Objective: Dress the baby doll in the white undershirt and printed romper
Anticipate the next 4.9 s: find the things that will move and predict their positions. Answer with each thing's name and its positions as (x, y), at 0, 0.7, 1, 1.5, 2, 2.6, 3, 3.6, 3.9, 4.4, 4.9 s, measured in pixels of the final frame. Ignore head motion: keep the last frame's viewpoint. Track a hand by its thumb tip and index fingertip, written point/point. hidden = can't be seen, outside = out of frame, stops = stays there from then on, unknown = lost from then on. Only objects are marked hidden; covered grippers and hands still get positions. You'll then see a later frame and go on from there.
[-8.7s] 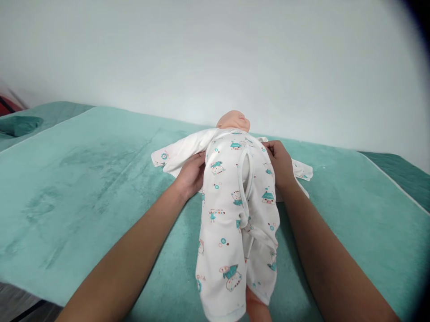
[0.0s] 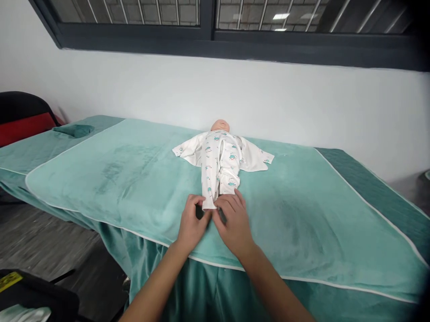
printed white romper: (220, 166) (222, 165) (224, 164) (221, 164) (222, 170) (221, 172) (220, 171) (220, 172) (220, 174) (221, 177) (222, 179)
left hand: (208, 208)/(206, 201) (220, 210)/(220, 205) (234, 211)/(231, 195) (226, 199)/(229, 198) (219, 215)/(226, 210) (210, 207)/(215, 203) (206, 208)/(210, 208) (200, 185)/(203, 179) (214, 142)/(216, 139) (210, 135)/(213, 133) (204, 138)/(206, 141)
right hand: (217, 209)/(212, 209) (233, 197)/(231, 197) (242, 203)/(243, 208) (233, 203)/(233, 207) (239, 214)/(240, 218) (246, 215)/(242, 212) (249, 212)/(245, 211) (249, 186)/(246, 176) (220, 142)/(222, 134) (226, 136)/(225, 133) (230, 137)/(231, 138)

